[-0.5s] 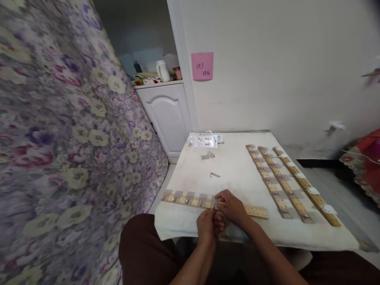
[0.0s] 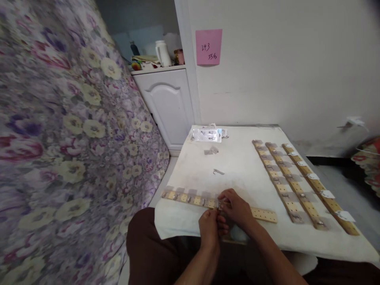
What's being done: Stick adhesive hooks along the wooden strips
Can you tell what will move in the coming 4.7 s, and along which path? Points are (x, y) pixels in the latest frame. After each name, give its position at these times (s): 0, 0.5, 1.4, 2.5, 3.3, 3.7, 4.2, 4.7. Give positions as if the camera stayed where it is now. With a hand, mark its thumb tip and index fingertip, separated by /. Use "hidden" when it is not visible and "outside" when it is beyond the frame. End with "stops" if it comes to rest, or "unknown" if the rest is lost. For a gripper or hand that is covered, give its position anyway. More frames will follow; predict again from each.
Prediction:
clear adhesive hook: (218, 172) (218, 172) (218, 170) (239, 221) (234, 207) stops
left hand: (218, 207)/(219, 214) (216, 209)/(218, 214) (215, 208)/(217, 216) (239, 227)/(236, 231) (234, 213)/(236, 218) stops
right hand: (225, 206)/(220, 201) (231, 201)/(225, 193) (224, 174)/(225, 176) (243, 214)/(240, 212) (240, 201)/(231, 196) (239, 202)/(231, 196) (240, 207)/(232, 198) (240, 206)/(235, 204)

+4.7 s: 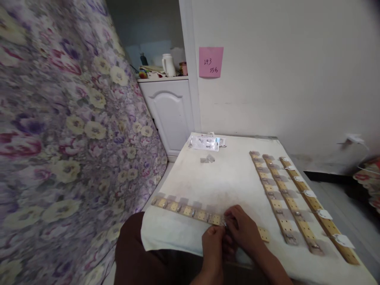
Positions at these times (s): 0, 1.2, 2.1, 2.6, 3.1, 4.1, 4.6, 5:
clear adhesive hook: (225, 222) (226, 222) (226, 221) (225, 217) (219, 212) stops
clear adhesive hook: (211, 159) (211, 159) (211, 159) (211, 159) (211, 159) (211, 159) (210, 159) (224, 167)
left hand: (223, 227)/(227, 234) (225, 226)/(227, 233) (223, 224)/(226, 231) (223, 225)/(226, 233) (226, 234)/(227, 237) unknown
right hand: (231, 221)/(226, 218) (232, 222)/(228, 217) (232, 220)/(228, 217) (239, 225)/(232, 215) (238, 233)/(235, 227) (221, 173)/(221, 174) (213, 160)/(213, 161) (229, 169)/(230, 170)

